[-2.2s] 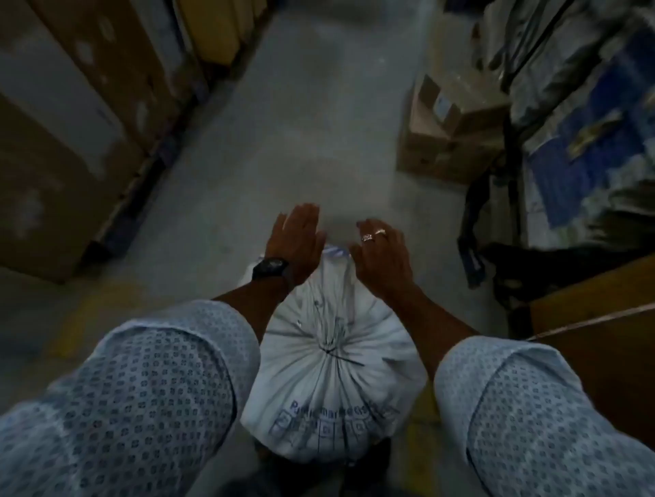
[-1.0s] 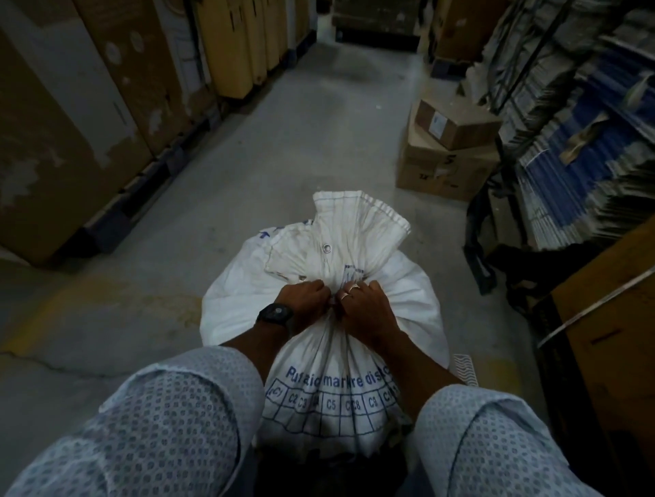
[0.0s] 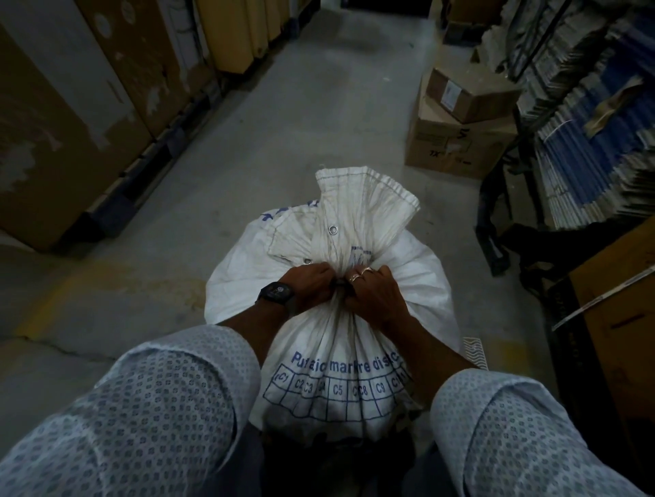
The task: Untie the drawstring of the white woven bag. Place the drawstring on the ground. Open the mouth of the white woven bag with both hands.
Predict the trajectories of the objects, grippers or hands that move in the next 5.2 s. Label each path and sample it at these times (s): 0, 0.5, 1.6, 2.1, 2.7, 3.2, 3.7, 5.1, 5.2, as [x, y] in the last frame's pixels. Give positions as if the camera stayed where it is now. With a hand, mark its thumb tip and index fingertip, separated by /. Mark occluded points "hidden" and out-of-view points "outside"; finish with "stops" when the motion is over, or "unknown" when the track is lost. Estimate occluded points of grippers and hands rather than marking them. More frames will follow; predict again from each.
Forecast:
white woven bag: [333, 313] [338, 320] [310, 278] [310, 278] [310, 278] [310, 278] [310, 278] [331, 321] [329, 326]
thin black drawstring: [341, 284] [353, 289] hidden [527, 388] [501, 392] [496, 374] hidden [479, 397] [479, 397]
left hand: [333, 287]/[329, 280] [346, 290]/[339, 285] [458, 314]/[434, 314] [484, 333]/[473, 322] [488, 388]/[497, 371] [479, 385]/[486, 367] [500, 261]/[489, 255] [323, 175]/[314, 194] [326, 193]/[317, 206]
right hand: [352, 295]/[354, 287] [364, 295]/[364, 284] [585, 358]/[582, 372] [533, 395]/[520, 400] [502, 398]/[499, 401] [517, 405]/[508, 411] [519, 300]/[518, 316] [381, 186]/[368, 174] [381, 183]/[359, 166]

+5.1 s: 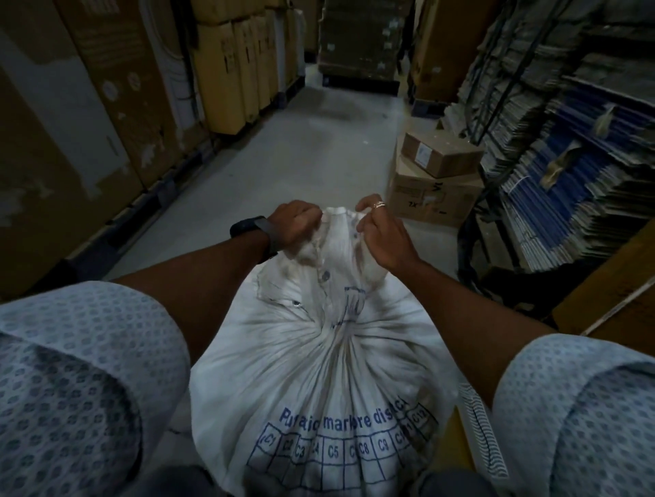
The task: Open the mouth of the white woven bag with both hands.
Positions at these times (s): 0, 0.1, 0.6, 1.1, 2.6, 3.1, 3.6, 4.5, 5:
white woven bag: [327, 359] [326, 364] [328, 404] [326, 397] [330, 395] [325, 375] [327, 385] [333, 389] [328, 368]
left hand: [318, 213]/[310, 231] [322, 228]/[313, 241] [361, 385]/[344, 385] [361, 360]/[337, 371] [311, 328]/[295, 309] [293, 321]/[270, 316] [226, 297]/[238, 297] [294, 308]/[292, 283] [308, 289]/[298, 265]
right hand: [372, 223]/[359, 213] [372, 220]/[351, 206] [334, 216]/[346, 225] [388, 304]/[375, 302] [362, 346]/[375, 333] [335, 345]/[374, 316] [424, 333]/[427, 327] [382, 322]/[379, 309] [374, 321]/[378, 312]

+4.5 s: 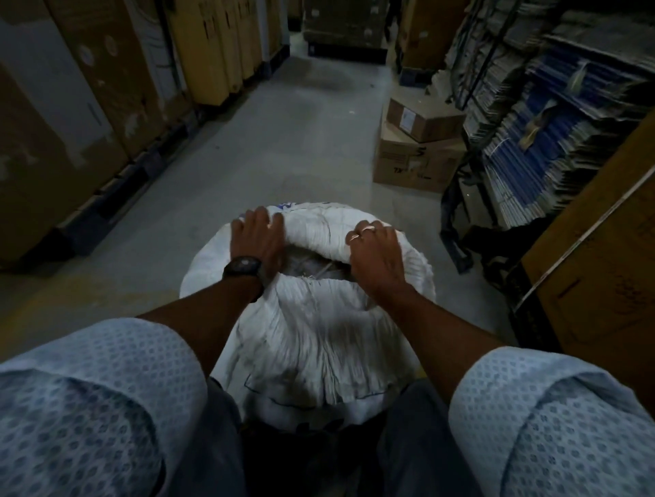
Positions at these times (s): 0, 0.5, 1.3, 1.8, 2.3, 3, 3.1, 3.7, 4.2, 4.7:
white woven bag: [315, 313] [313, 302] [315, 300] [319, 304] [313, 306] [318, 311] [318, 318] [312, 324] [300, 313] [297, 301]
left hand: [278, 245]/[275, 223] [292, 234]/[283, 213] [271, 194]/[268, 198] [286, 201]/[272, 195] [310, 238]/[293, 244] [270, 289]/[282, 269] [261, 290]/[268, 273] [275, 244]/[263, 244] [264, 282]/[244, 282] [229, 235]/[230, 253]
right hand: [358, 254]/[355, 243] [354, 260]/[357, 253] [408, 188]/[413, 197] [376, 220]/[380, 213] [347, 229]/[354, 244] [372, 304]/[379, 289] [375, 309]/[386, 295] [346, 248]/[357, 252] [267, 265]/[257, 231] [267, 222]/[276, 220]

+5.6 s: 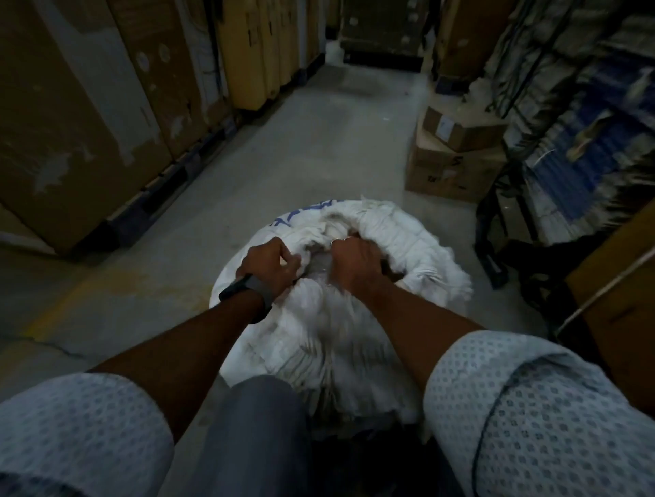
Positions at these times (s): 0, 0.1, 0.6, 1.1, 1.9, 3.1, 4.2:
white woven bag: [338, 313] [342, 315] [357, 322] [364, 320] [375, 314] [347, 316] [353, 316]
left hand: [300, 255]/[287, 261] [318, 251]/[309, 256] [396, 273]/[415, 249] [409, 264]/[411, 253] [422, 250]/[410, 237] [345, 242]/[332, 215] [322, 221]/[314, 213]
right hand: [339, 259]/[336, 256] [355, 263]/[352, 263] [433, 301]/[439, 284] [441, 306]/[441, 308] [431, 292]/[445, 308] [377, 245]/[396, 225] [402, 234]/[407, 233]

